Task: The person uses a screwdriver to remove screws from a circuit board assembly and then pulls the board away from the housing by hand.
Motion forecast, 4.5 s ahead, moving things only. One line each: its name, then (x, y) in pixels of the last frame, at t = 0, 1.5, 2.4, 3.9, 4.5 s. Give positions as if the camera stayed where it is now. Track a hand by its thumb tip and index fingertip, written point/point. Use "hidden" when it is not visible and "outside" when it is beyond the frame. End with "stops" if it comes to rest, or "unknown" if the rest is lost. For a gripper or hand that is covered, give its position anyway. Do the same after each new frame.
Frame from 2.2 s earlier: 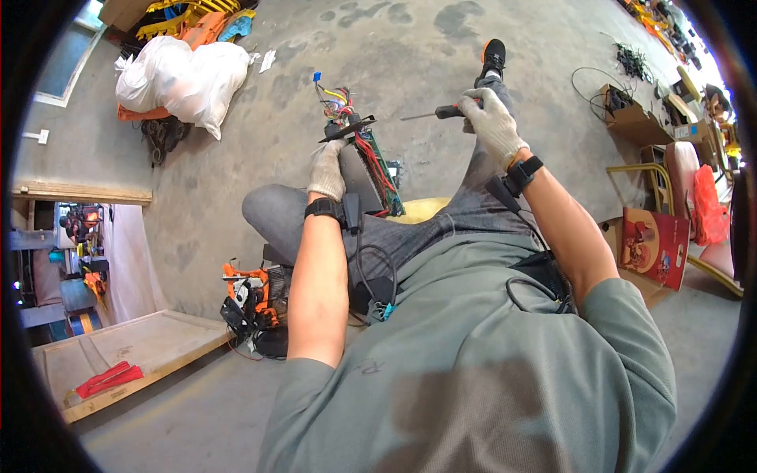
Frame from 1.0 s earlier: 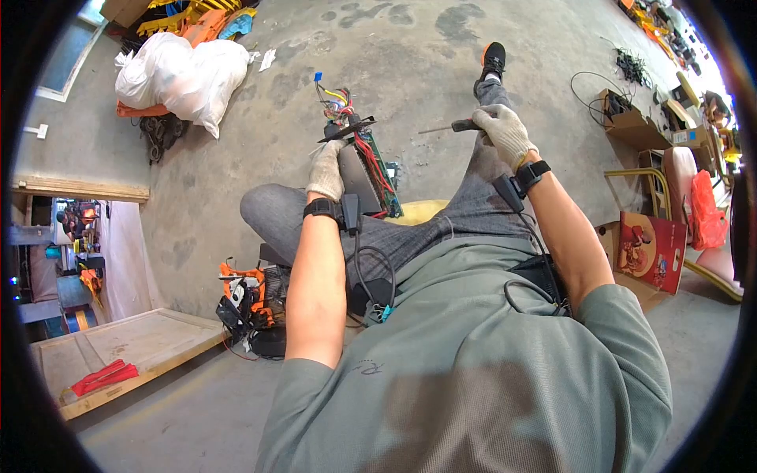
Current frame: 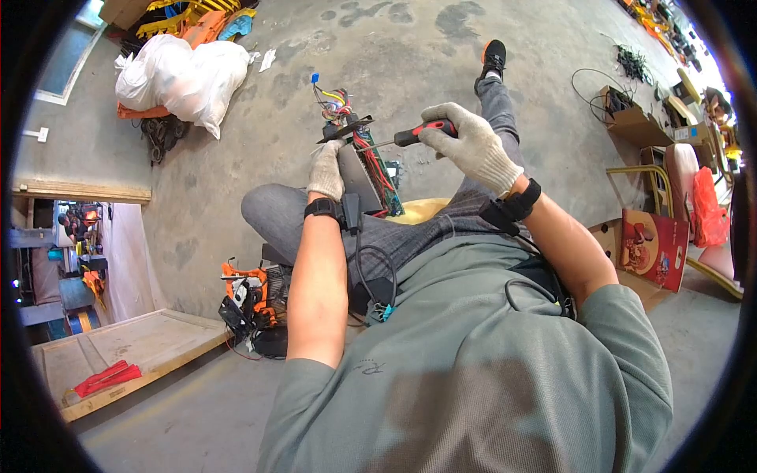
right hand: (422, 135)/(426, 118) (421, 135)/(432, 120) (423, 130)/(436, 135) (429, 136)/(430, 115) (427, 131)/(433, 123)

